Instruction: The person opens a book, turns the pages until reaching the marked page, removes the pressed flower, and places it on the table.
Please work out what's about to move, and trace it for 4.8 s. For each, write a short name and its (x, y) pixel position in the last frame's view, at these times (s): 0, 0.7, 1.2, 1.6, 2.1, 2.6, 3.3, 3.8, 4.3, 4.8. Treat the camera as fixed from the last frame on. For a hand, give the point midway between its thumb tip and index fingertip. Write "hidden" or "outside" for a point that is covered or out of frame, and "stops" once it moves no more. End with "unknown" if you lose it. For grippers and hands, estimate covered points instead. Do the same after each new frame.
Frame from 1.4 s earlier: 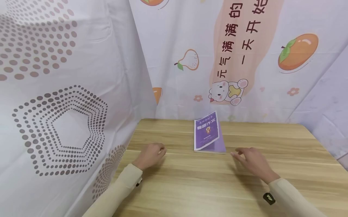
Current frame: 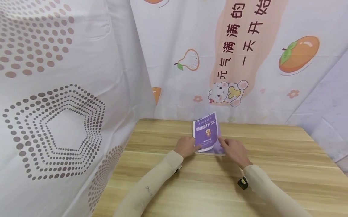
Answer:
purple paperback book: (208, 136) (208, 137) (206, 139) (201, 143) (193, 153) (192, 155) (192, 155) (192, 155) (190, 155) (182, 154)
left hand: (196, 149) (195, 150) (194, 152) (188, 157) (179, 169) (180, 167) (184, 174) (185, 172) (181, 152) (173, 163)
right hand: (221, 143) (222, 149) (220, 153) (215, 159) (209, 170) (208, 171) (206, 175) (207, 169) (207, 172) (207, 176)

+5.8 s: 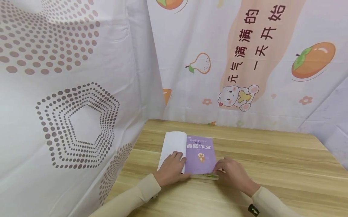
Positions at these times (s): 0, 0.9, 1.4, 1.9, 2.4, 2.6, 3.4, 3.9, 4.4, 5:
left hand: (186, 169) (183, 153) (183, 159) (182, 164) (187, 168) (190, 172) (182, 150) (181, 163) (183, 166) (190, 174)

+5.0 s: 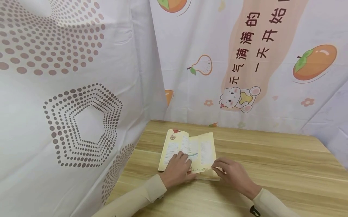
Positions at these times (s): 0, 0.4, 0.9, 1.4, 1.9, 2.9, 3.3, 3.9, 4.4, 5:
left hand: (191, 174) (185, 155) (182, 157) (182, 165) (184, 167) (188, 156) (183, 154) (184, 163) (185, 164) (190, 169)
right hand: (213, 171) (215, 170) (216, 178) (217, 178) (217, 177) (214, 167) (216, 177) (217, 179) (218, 178) (218, 175)

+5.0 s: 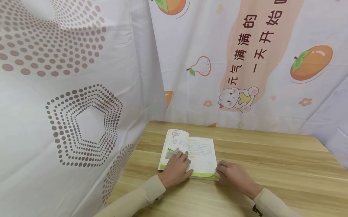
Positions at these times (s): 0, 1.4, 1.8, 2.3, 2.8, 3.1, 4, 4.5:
left hand: (189, 169) (184, 153) (180, 162) (183, 166) (191, 170) (191, 168) (184, 157) (184, 166)
right hand: (217, 174) (215, 177) (216, 180) (216, 177) (214, 174) (210, 168) (216, 179) (217, 177)

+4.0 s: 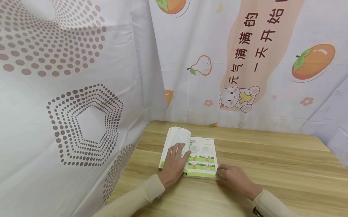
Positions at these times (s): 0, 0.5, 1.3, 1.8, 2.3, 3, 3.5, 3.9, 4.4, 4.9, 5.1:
left hand: (185, 156) (185, 165) (194, 171) (187, 154) (184, 161) (187, 166) (193, 172) (187, 158) (184, 155) (183, 162) (184, 163)
right hand: (217, 179) (218, 177) (213, 171) (215, 170) (217, 178) (218, 176) (215, 173) (212, 166) (214, 175) (217, 179) (217, 177)

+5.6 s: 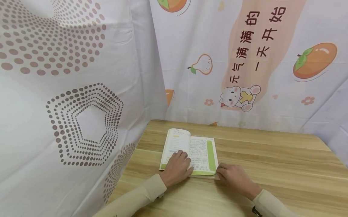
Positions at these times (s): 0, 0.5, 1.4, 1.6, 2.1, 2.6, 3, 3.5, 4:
left hand: (189, 167) (193, 169) (185, 152) (184, 158) (182, 162) (182, 163) (191, 169) (188, 160) (184, 154)
right hand: (217, 176) (214, 169) (217, 178) (217, 178) (217, 177) (217, 177) (214, 170) (212, 163) (217, 176)

